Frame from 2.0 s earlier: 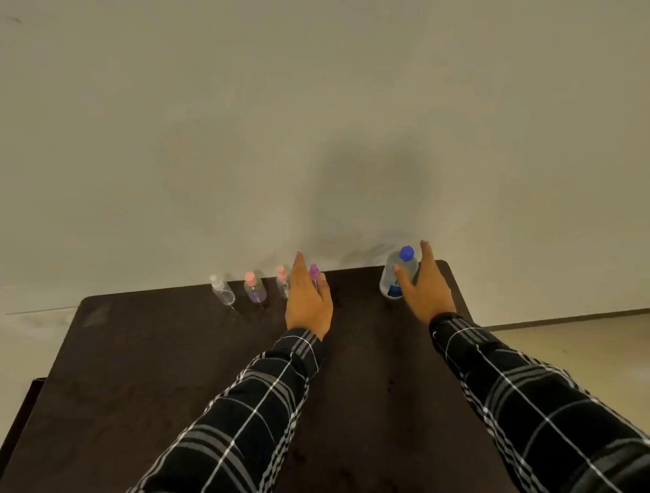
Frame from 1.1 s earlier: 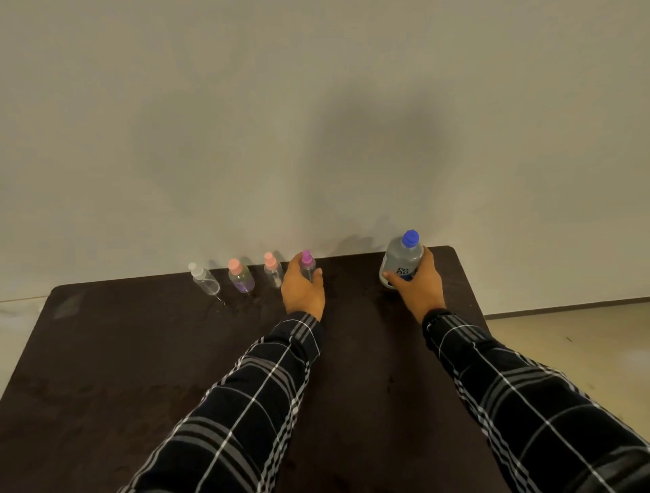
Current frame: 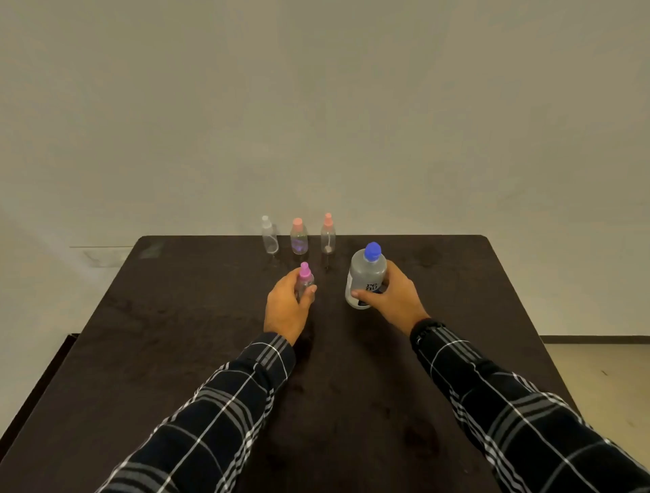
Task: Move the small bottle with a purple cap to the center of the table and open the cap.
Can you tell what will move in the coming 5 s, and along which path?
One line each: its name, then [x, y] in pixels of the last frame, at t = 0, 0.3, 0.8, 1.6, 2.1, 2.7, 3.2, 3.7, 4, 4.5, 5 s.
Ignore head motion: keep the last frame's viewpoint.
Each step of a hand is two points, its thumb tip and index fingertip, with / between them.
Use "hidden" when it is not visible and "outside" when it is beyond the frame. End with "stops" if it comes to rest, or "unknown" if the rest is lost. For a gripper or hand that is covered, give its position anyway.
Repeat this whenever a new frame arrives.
small clear bottle for the purple spray cap: [305, 288] [299, 302] [288, 369] [285, 381] [285, 384] [284, 388] [284, 388] [284, 390] [283, 390] [283, 393] [285, 386]
purple spray cap with dip tube: [305, 270] [299, 282] [285, 340] [282, 353] [279, 370] [280, 366] [280, 365] [281, 367] [281, 365] [281, 362] [305, 348]
large clear bottle with blue label: [366, 278] [360, 297] [363, 358] [374, 371] stops
blue screw cap: [373, 251] [367, 262] [366, 312] [381, 324] stops
left hand: [312, 287]/[305, 271] [306, 300]/[300, 284] [296, 355]/[293, 340] [294, 368]/[283, 345] [291, 370]/[284, 350] [290, 373]/[286, 356] [291, 371]/[286, 353] [291, 370]/[287, 354] [289, 372]/[286, 355] [290, 371]/[286, 355] [294, 370]/[284, 349]
right hand: [354, 292]/[369, 261] [348, 312]/[362, 279] [348, 370]/[363, 332] [369, 383]/[403, 343] [282, 371]/[289, 354] [277, 365]/[294, 344] [280, 362]/[285, 348] [285, 360]/[285, 343] [274, 363]/[291, 343] [279, 360]/[288, 346] [299, 333]/[308, 312]

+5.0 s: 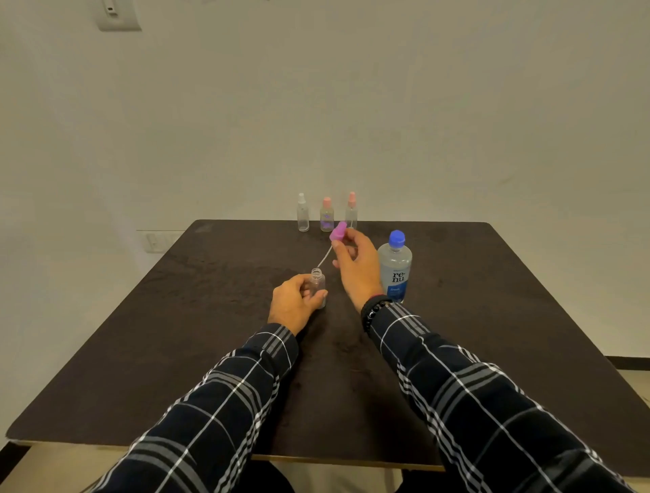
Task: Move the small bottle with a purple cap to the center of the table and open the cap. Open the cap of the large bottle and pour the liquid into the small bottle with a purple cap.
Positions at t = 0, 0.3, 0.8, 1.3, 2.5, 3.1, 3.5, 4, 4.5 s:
purple spray cap with dip tube: [338, 232] [338, 239] [338, 292] [349, 295] stops
blue screw cap: [397, 238] [397, 238] [397, 238] [397, 238] [393, 238] [394, 238] [412, 239] [422, 302] hidden
left hand: [323, 293]/[315, 278] [322, 293]/[316, 279] [323, 294]/[315, 279] [329, 300]/[300, 272] [399, 289]/[380, 265] [398, 289]/[378, 264] [398, 291]/[377, 264] [398, 291]/[376, 263] [355, 281]/[354, 261]
right hand: [332, 238]/[339, 228] [336, 248]/[338, 243] [336, 286]/[349, 293] [405, 279]/[410, 305] [396, 241]/[396, 230] [385, 242]/[400, 231] [408, 245]/[415, 232] [419, 303]/[425, 298] [373, 280]/[399, 254]

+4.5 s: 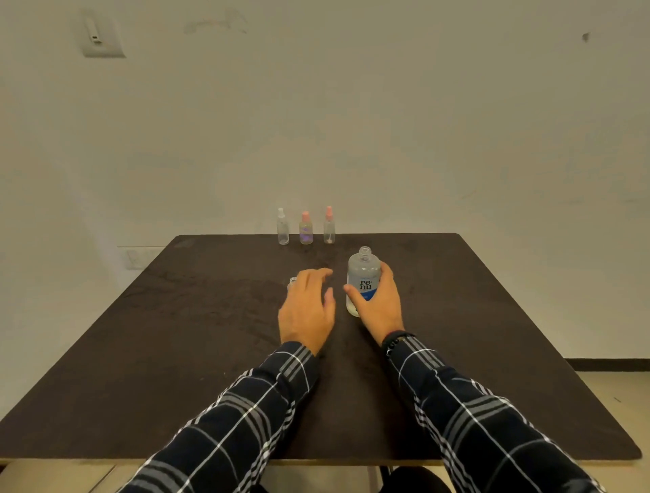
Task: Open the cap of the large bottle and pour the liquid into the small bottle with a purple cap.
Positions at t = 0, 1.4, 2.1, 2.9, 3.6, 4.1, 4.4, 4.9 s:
small clear bottle for the purple spray cap: [292, 284] [308, 293] stops
large clear bottle with blue label: [364, 282] [343, 282] [343, 280] stops
left hand: [329, 288]/[328, 269] [317, 299]/[308, 280] stops
right hand: [346, 287]/[371, 262] [336, 294]/[347, 262] [338, 294]/[345, 260] [347, 290]/[343, 258] stops

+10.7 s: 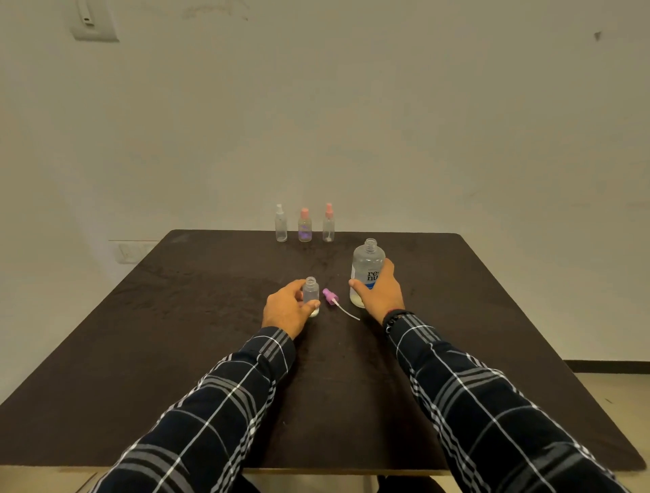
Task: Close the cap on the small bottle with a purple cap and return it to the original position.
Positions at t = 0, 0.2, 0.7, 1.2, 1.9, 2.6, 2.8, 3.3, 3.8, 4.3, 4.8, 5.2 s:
small clear bottle for the purple spray cap: [311, 296] [310, 296] [310, 296] [310, 296] [310, 297] [310, 298] [311, 298] [309, 299] [309, 298] [314, 294] [341, 250] [358, 233]
purple spray cap with dip tube: [330, 297] [330, 297] [326, 294] [329, 253] [310, 270] [310, 275] [310, 276] [310, 275] [311, 275] [315, 272] [342, 231] [360, 218]
left hand: [316, 301]/[306, 280] [315, 302]/[304, 280] [314, 301]/[304, 280] [315, 302]/[306, 281] [316, 301]/[308, 283] [316, 300]/[310, 286] [317, 301]/[311, 286] [315, 302]/[309, 285] [314, 300]/[310, 287] [321, 299]/[315, 281] [346, 254]/[340, 240] [364, 237]/[356, 224]
right hand: [351, 283]/[378, 260] [358, 265]/[399, 239] [326, 291]/[335, 293] [326, 252]/[329, 254] [307, 274]/[309, 269] [309, 276]/[319, 287] [309, 278]/[311, 268] [308, 281]/[307, 272] [307, 277]/[313, 272] [354, 275]/[391, 256] [355, 268]/[373, 254] [357, 266]/[376, 251]

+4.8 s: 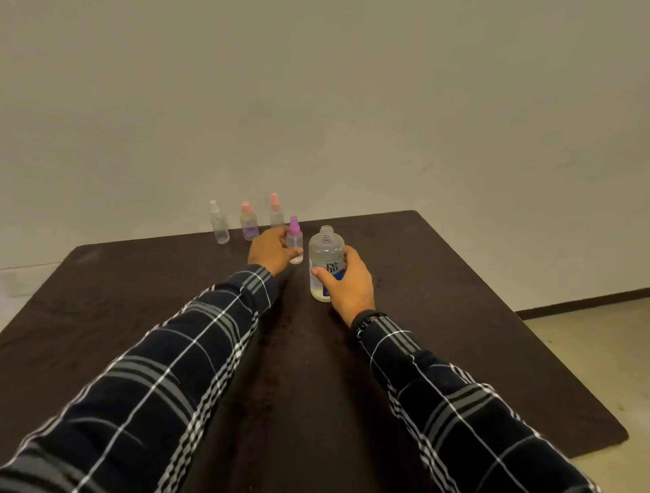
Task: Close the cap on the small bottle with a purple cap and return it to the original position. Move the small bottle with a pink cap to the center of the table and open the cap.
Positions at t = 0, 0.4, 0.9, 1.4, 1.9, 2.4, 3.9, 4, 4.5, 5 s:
small clear bottle for the purple spray cap: [295, 246] [312, 223] stops
purple spray cap with dip tube: [294, 225] [312, 205] stops
large clear bottle with blue label: [327, 264] [327, 258] [327, 258] [326, 258] [327, 258] [326, 259] [326, 284] stops
slim clear bottle with pink spray cap: [276, 210] [276, 210] [276, 210] [276, 210] [278, 223] [280, 236] [257, 313] stops
left hand: [301, 250]/[293, 235] [319, 226]/[309, 212] [316, 222]/[306, 212] [305, 212]/[296, 207] [285, 215]/[273, 189] [284, 233]/[268, 220] [263, 318]/[253, 308] stops
right hand: [315, 269]/[333, 248] [316, 266]/[335, 244] [315, 268]/[334, 244] [315, 268]/[335, 245] [317, 269]/[336, 244] [314, 269]/[333, 248] [250, 304]/[259, 299] [249, 301]/[257, 298] [253, 304]/[259, 298] [251, 298]/[255, 288]

